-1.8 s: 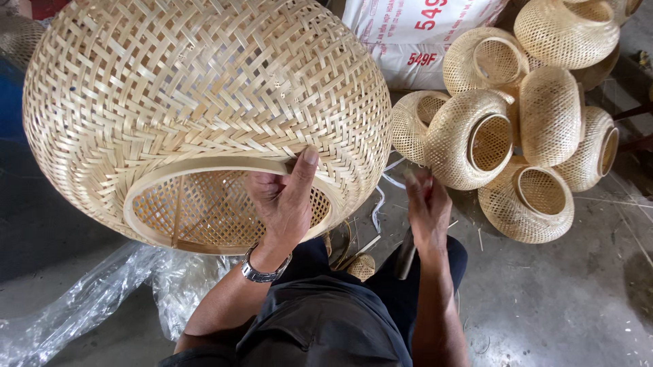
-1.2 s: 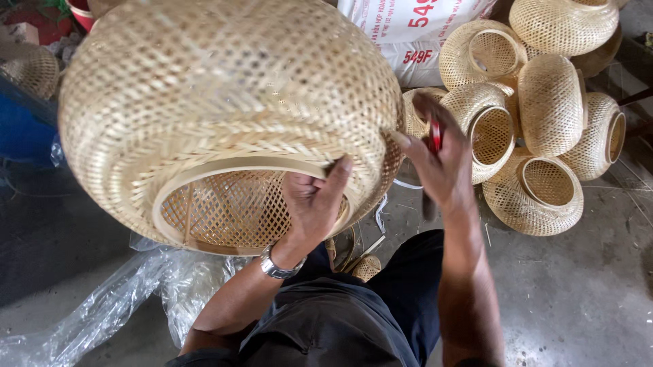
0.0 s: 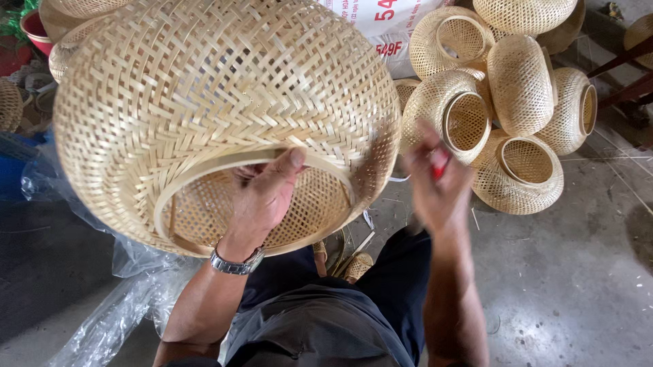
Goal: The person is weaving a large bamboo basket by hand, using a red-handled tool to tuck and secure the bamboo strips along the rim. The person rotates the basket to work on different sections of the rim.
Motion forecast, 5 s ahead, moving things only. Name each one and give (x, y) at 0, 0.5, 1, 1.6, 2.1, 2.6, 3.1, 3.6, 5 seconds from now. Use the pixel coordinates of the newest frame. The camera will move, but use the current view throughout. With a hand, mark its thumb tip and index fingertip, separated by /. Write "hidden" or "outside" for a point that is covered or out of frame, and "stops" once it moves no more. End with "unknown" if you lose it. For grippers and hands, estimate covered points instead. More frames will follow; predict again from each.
large woven bamboo basket: (227, 122) (208, 131) (205, 133) (206, 135) (210, 132) (215, 126) (241, 132) (247, 135) (225, 138)
red tool with wooden handle: (434, 178) (361, 214) (369, 212) (371, 206) (374, 201) (381, 206) (402, 221) (407, 233) (336, 170)
left hand: (293, 161)/(289, 167) (301, 185)/(291, 201) (299, 191)/(292, 203) (297, 192)/(285, 202) (303, 186)/(298, 200) (288, 137)/(298, 142) (263, 122)/(256, 112) (271, 138)/(261, 118) (301, 167)/(284, 122)
right hand: (407, 147)/(418, 118) (331, 193)/(365, 144) (338, 200)/(358, 158) (350, 195)/(355, 156) (354, 191)/(357, 153) (362, 192)/(360, 154) (380, 204)/(399, 169) (382, 216)/(399, 183) (328, 185)/(317, 132)

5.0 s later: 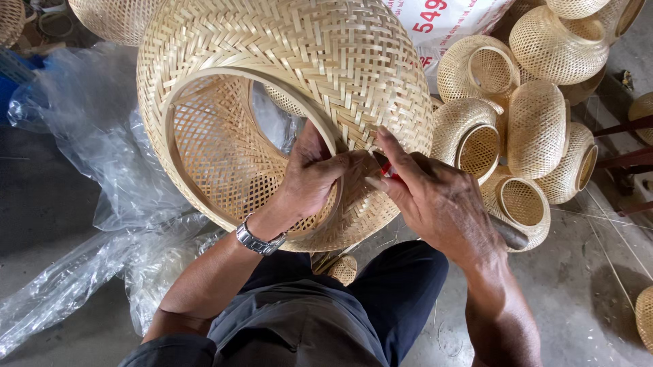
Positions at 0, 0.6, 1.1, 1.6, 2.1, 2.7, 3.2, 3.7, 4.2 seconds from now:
large woven bamboo basket: (285, 114) (281, 114) (281, 112) (277, 112) (223, 103) (198, 109) (193, 109) (205, 103) (238, 108)
red tool with wooden handle: (393, 171) (385, 170) (389, 172) (388, 172) (388, 188) (369, 199) (383, 196) (418, 203) (411, 201)
left hand: (350, 161)/(347, 113) (359, 156)/(349, 127) (352, 157)/(349, 120) (346, 156)/(349, 117) (345, 141)/(340, 132) (347, 141)/(349, 127) (332, 138)/(330, 138) (300, 133)/(279, 114) (313, 162)/(293, 144)
right hand: (379, 184)/(385, 130) (370, 182)/(373, 131) (369, 181)/(366, 140) (369, 174)/(367, 136) (376, 167)/(383, 129) (363, 162)/(369, 122) (374, 150)/(380, 120) (412, 160)/(405, 146) (418, 192)/(404, 185)

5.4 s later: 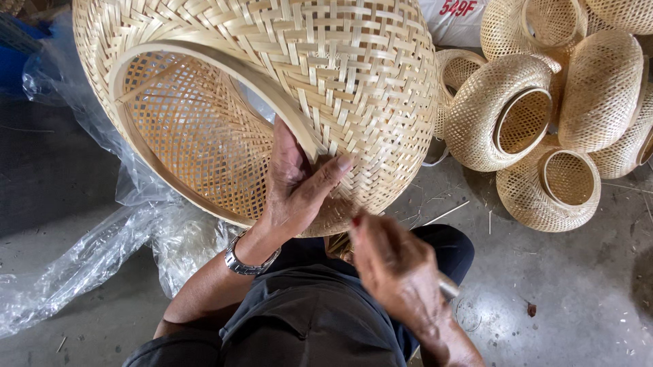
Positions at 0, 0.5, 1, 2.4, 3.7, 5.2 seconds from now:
large woven bamboo basket: (255, 92) (255, 91) (254, 90) (248, 90) (246, 90) (240, 90)
red tool with wooden handle: (363, 224) (381, 212) (381, 209) (381, 207) (383, 201) (376, 190)
left hand: (347, 159)/(314, 111) (351, 157)/(323, 114) (351, 161)/(324, 110) (347, 159)/(324, 121) (348, 163)/(335, 137) (341, 159)/(333, 146)
right hand: (358, 230)/(362, 220) (376, 218)/(383, 204) (376, 216)/(384, 196) (376, 208)/(382, 196) (380, 204)/(383, 198) (375, 201)/(382, 184)

